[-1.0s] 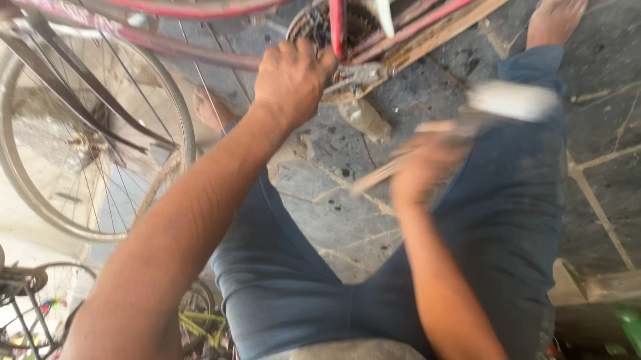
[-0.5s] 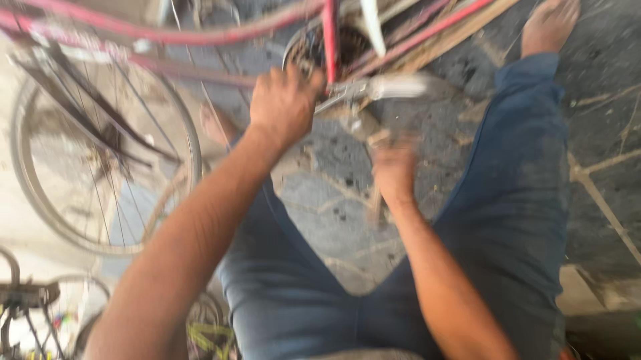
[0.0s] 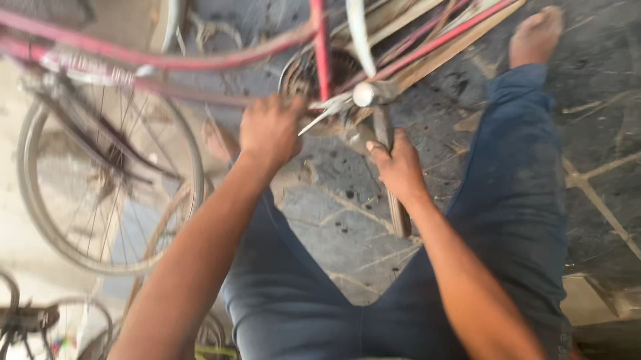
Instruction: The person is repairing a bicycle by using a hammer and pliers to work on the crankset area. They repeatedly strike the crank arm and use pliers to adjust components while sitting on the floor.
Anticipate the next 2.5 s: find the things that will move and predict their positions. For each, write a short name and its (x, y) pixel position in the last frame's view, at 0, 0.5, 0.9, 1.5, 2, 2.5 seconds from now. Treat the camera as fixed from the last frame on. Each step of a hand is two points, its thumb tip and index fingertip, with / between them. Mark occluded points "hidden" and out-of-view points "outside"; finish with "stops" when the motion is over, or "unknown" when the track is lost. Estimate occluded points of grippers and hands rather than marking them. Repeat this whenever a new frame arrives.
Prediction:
hammer with wooden handle: (387, 152) (392, 128) (380, 101) (389, 77) (460, 145) (424, 127)
metal pliers: (322, 114) (311, 102) (298, 91) (279, 114) (305, 156) (330, 157)
left hand: (289, 124)/(295, 96) (294, 132)/(288, 95) (292, 125)/(279, 88) (282, 143)/(262, 124) (310, 179)/(296, 160) (323, 189)/(323, 170)
right hand: (389, 125)/(402, 116) (375, 120)/(398, 100) (363, 85)/(379, 66) (365, 65)/(374, 45) (445, 133)/(447, 140) (409, 160)/(414, 144)

